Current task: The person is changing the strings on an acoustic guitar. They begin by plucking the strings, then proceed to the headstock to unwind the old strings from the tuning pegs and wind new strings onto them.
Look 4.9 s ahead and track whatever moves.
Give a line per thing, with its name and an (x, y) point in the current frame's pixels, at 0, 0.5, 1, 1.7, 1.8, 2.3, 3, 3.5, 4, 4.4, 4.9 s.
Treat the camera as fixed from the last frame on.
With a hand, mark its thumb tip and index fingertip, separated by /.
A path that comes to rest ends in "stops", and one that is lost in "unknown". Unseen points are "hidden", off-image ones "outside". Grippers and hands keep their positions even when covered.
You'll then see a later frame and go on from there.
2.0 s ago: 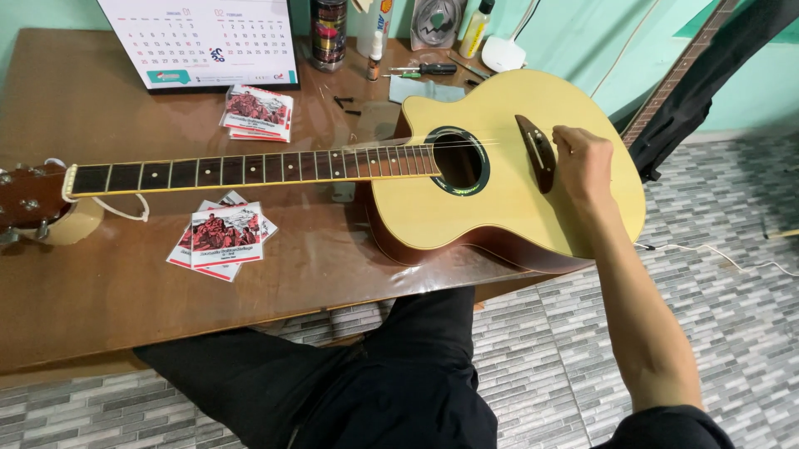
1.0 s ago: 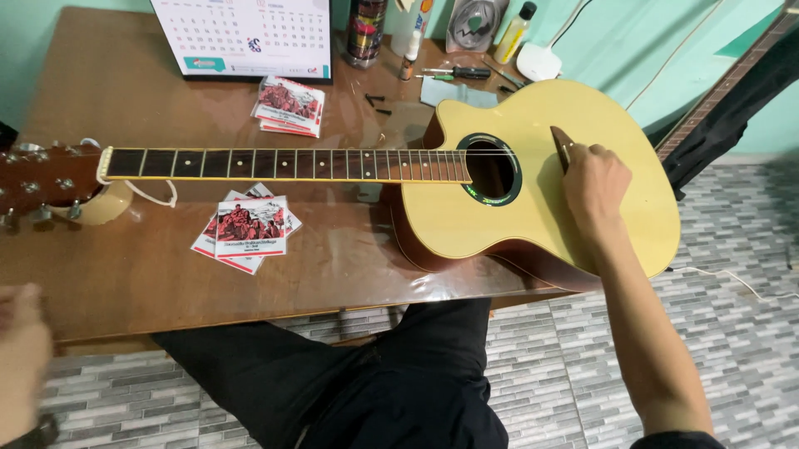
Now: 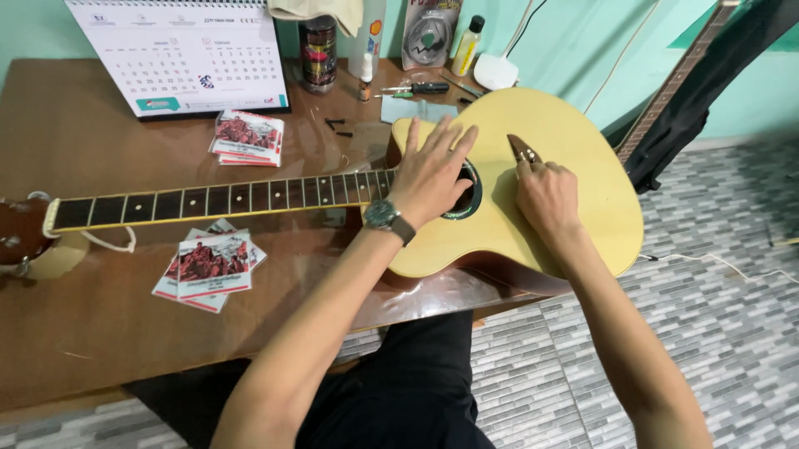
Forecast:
bronze guitar string: hidden hidden hidden (459, 198) (464, 196) (463, 195) (395, 178) (325, 196) (208, 218) outside outside
black bridge pin: (345, 133) (345, 133) (420, 141) (544, 153) (543, 163) (534, 163) (535, 167) (534, 164) hidden hidden hidden
left hand: (469, 183)/(474, 134) (458, 215)/(460, 202) (430, 229)/(432, 239) (431, 219)/(438, 209) (430, 219)/(438, 210) (433, 216)/(438, 209) (317, 189)/(322, 186) (118, 226)/(123, 234) outside outside outside
right hand: (531, 177)/(524, 175) (529, 168)/(532, 173) (347, 133)/(346, 128) (549, 149)/(543, 142) (550, 163)/(549, 154) (538, 167)/(538, 159) (540, 167)/(541, 162) (540, 168)/(544, 169) (502, 139)/(514, 125) outside (14, 225)/(5, 226)

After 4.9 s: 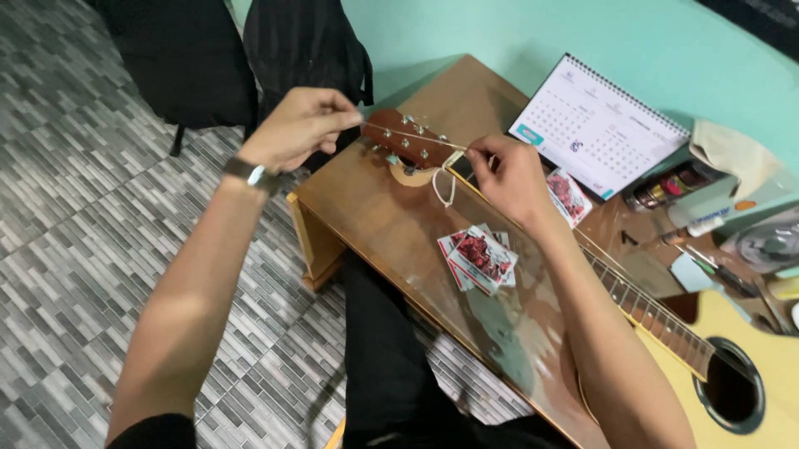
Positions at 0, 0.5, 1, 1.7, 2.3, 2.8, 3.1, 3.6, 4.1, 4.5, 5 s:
bronze guitar string: (418, 137) (426, 115) (446, 78) (472, 104) (426, 113) (415, 94) (418, 109) (497, 158) stops
left hand: (359, 119)/(359, 118) (402, 103)/(392, 112) (442, 67)/(438, 80) (467, 108)/(467, 99) (383, 100)/(392, 85) (411, 99)/(417, 94) (409, 108)/(414, 103) (401, 118)/(407, 113) stops
right hand: (473, 153)/(467, 151) (442, 113)/(453, 128) (453, 101)/(440, 101) (465, 55)/(434, 100) (430, 88)/(426, 109) (421, 99)/(420, 95) (423, 116)/(427, 116) (421, 129)/(423, 132) stops

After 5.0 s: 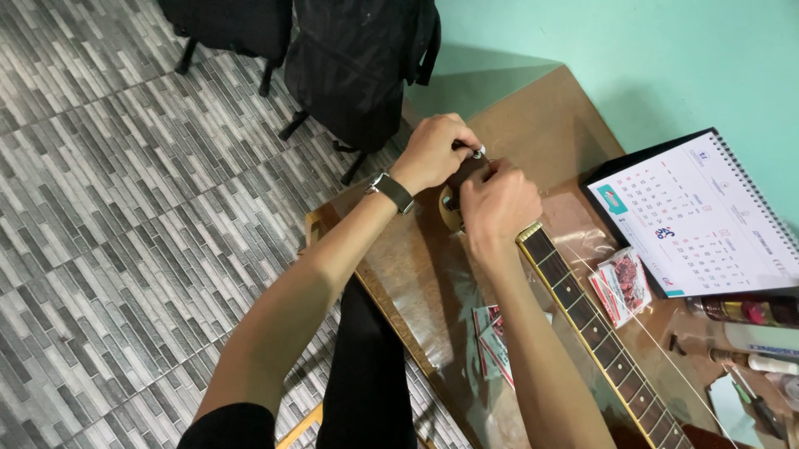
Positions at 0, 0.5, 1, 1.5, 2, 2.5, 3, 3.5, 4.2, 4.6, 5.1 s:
bronze guitar string: (577, 256) (573, 255) (573, 257) (636, 351) (496, 169) (487, 161) (489, 161) (488, 159) (491, 164) (554, 220) (495, 167)
left hand: (471, 152)/(478, 149) (473, 151)/(479, 149) (469, 152)/(477, 143) (476, 153)/(487, 151) (483, 157)/(491, 156) (471, 152)/(484, 149) (484, 156)/(491, 157) (481, 149)/(481, 153) (468, 139)/(481, 148) (466, 139)/(471, 149) (445, 111)/(454, 115)
right hand: (488, 175)/(488, 179) (489, 174)/(488, 175) (484, 160)/(485, 165) (474, 161)/(492, 151) (505, 169)/(504, 160) (501, 175)/(500, 175) (500, 169)/(499, 165) (529, 160)/(521, 165) (502, 180)/(495, 189) (495, 167)/(491, 181) (520, 211)/(509, 201)

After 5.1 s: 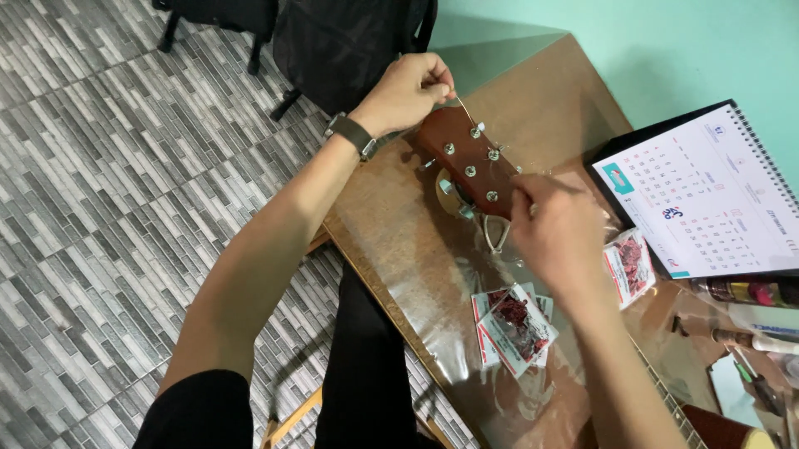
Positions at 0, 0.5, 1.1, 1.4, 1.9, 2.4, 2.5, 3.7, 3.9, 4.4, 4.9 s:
bronze guitar string: (494, 147) (494, 144) (487, 141) (487, 141) (468, 118) (470, 118) (470, 118) (474, 122) (474, 124) (477, 127) (467, 121)
left hand: (440, 86)/(449, 91) (443, 71)/(449, 73) (474, 125)/(481, 112) (471, 123)/(461, 128) (453, 119)/(454, 125) (452, 117)/(456, 116) (450, 114)/(451, 115) (463, 125)/(459, 118) (462, 122)/(461, 118) (461, 126)/(457, 124) (448, 92)/(443, 90)
right hand: (520, 195)/(509, 184) (518, 167)/(527, 172) (492, 159)/(507, 168) (491, 154)/(507, 167) (503, 133)/(471, 131) (491, 136)/(487, 133) (493, 134)/(490, 128) (501, 132)/(484, 143) (508, 133)/(487, 150) (489, 139)/(506, 133) (501, 137)/(491, 144)

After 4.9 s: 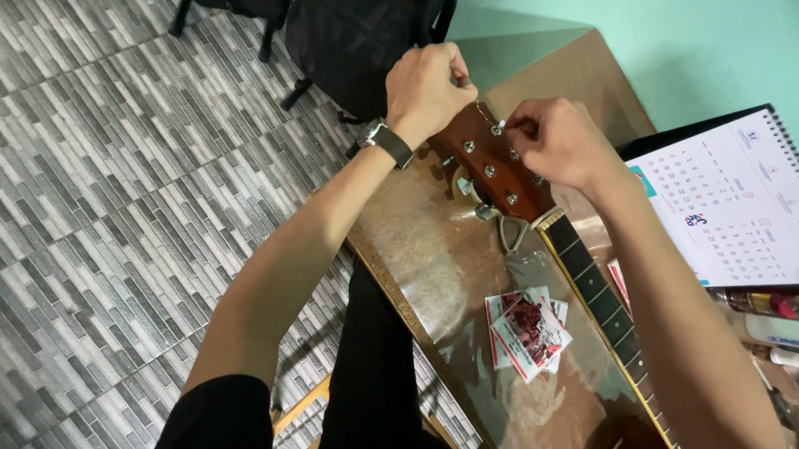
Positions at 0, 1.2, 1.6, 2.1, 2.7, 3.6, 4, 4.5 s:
bronze guitar string: (486, 116) (516, 181) (512, 182) (505, 173) (488, 161) (506, 168) stops
left hand: (466, 84)/(461, 81) (440, 76)/(434, 72) (441, 80)/(436, 76) (438, 75)/(432, 77) (448, 90)/(441, 86) (446, 98)/(445, 105) stops
right hand: (521, 133)/(510, 140) (574, 248)/(559, 230) (363, 305)/(348, 293) (400, 319)/(349, 305) (550, 190)/(541, 184) (488, 111)/(494, 121) (495, 118)/(499, 123) (498, 131)/(495, 116)

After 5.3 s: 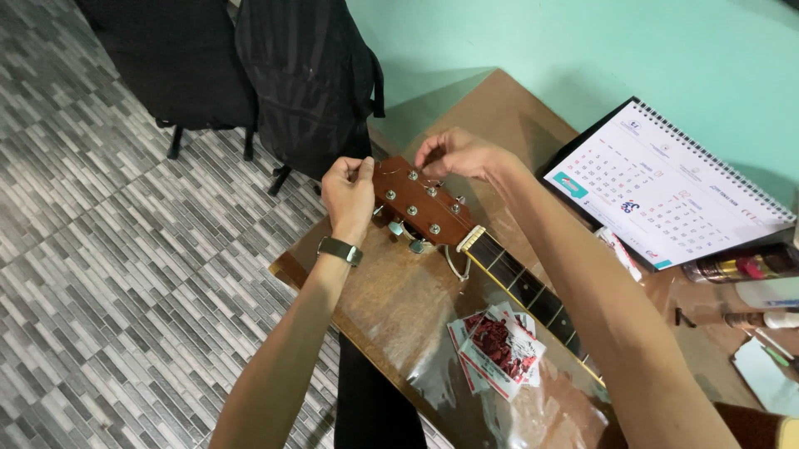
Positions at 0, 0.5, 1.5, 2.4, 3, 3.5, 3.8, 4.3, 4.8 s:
left hand: (368, 162)/(370, 166) (368, 162)/(370, 167) (369, 162)/(371, 167) (372, 170)/(375, 171) (397, 171)/(391, 170) stops

